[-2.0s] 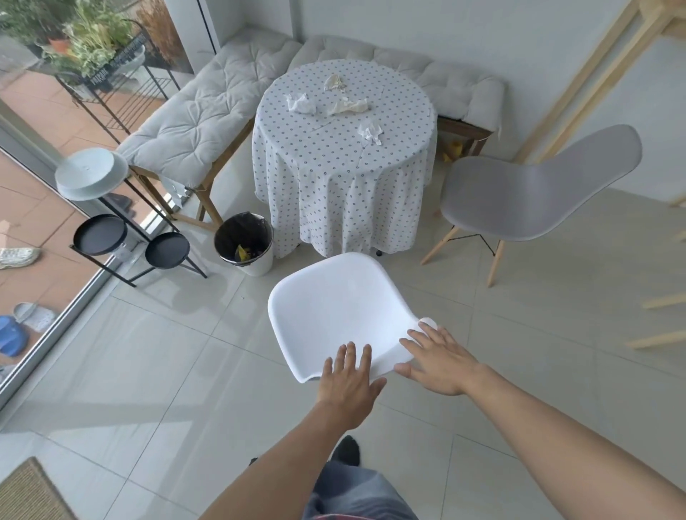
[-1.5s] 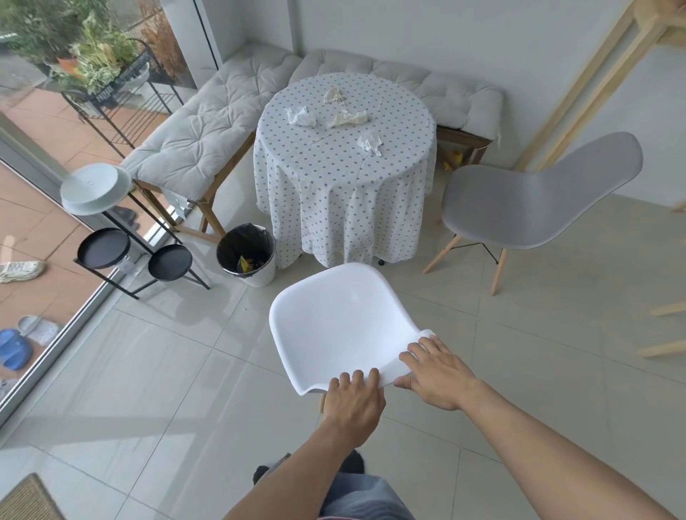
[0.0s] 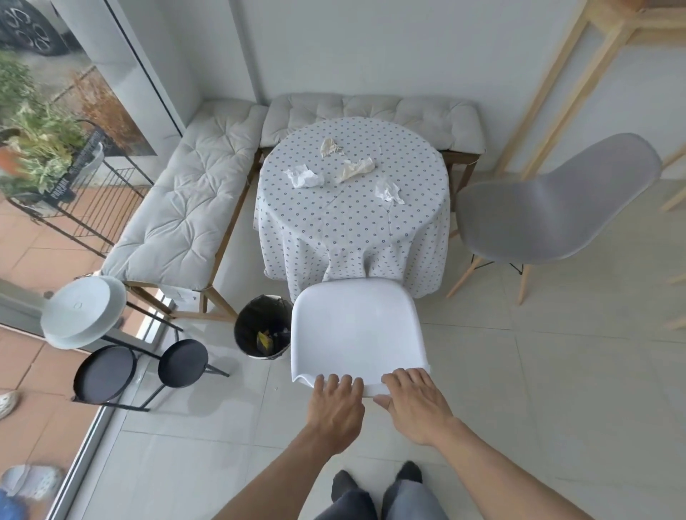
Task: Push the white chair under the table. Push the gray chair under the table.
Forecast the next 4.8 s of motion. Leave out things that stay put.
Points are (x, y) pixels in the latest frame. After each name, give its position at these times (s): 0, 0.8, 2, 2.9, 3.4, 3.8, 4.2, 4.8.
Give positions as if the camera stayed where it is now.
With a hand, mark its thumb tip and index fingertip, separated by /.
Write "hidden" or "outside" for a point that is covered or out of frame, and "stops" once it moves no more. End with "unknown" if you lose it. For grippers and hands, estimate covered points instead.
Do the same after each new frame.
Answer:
white chair: (357, 335) (356, 306) (359, 291) (366, 290) stops
left hand: (349, 402)/(350, 387) (348, 350)/(351, 341) (341, 316)/(339, 296) (429, 306)/(422, 278) (593, 284)/(576, 255) outside/(677, 234) outside outside
right hand: (377, 394)/(388, 383) (376, 347)/(388, 344) (373, 313)/(387, 309) (463, 312)/(477, 291) (647, 289)/(649, 272) outside outside outside

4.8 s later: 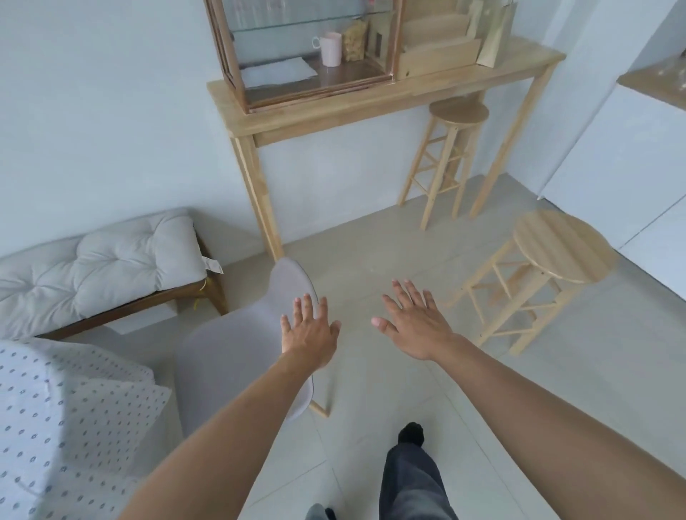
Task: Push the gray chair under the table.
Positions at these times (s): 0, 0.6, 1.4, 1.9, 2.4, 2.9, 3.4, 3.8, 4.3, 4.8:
gray chair: (241, 348) (241, 348) (241, 348) (257, 343) (246, 347) (198, 363) (157, 375) (146, 379) (166, 384) (166, 384)
left hand: (334, 319)/(319, 295) (302, 286)/(280, 279) (293, 304)/(275, 319) (309, 281)/(304, 306) (292, 281)/(289, 306) (241, 300)/(238, 322) (186, 309)/(192, 332) (170, 312)/(173, 340) (110, 359)/(91, 397) outside
right hand: (376, 316)/(386, 292) (324, 259)/(320, 246) (290, 279)/(270, 282) (303, 273)/(292, 283) (286, 274)/(279, 283) (235, 288)/(234, 292) (183, 299)/(177, 305) (165, 301)/(162, 308) (114, 339)/(104, 346) (17, 450)/outside

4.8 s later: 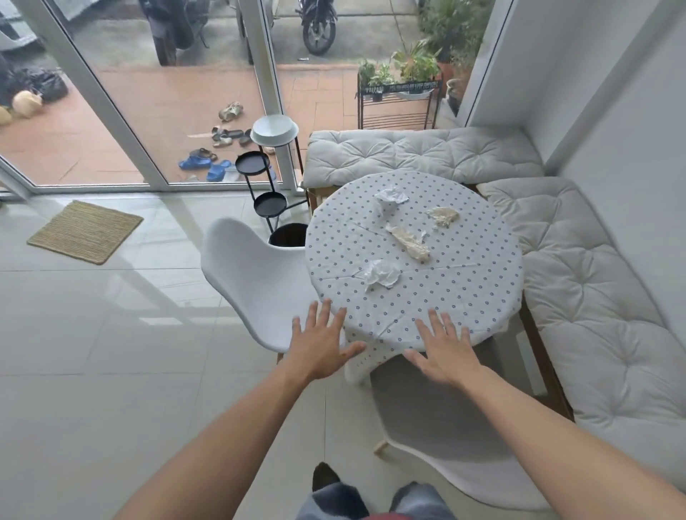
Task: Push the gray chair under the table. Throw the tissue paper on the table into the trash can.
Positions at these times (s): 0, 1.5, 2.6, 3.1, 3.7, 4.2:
crumpled white tissue: (381, 274) (370, 220) hidden hidden hidden hidden
large white tissue: (390, 199) (390, 199) (390, 196) (367, 191) (285, 175) (266, 200)
long beige tissue: (409, 242) (400, 231) (416, 213) (396, 207) (304, 182) (277, 209)
left hand: (364, 340)/(341, 304) (362, 224)/(371, 226) (380, 210)/(388, 199) (353, 194)/(357, 197) (278, 176)/(280, 179) (260, 202)/(263, 203)
right hand: (407, 347)/(420, 317) (411, 247)/(404, 232) (423, 214)/(433, 208) (411, 210)/(409, 208) (318, 181)/(316, 178) (288, 207)/(286, 207)

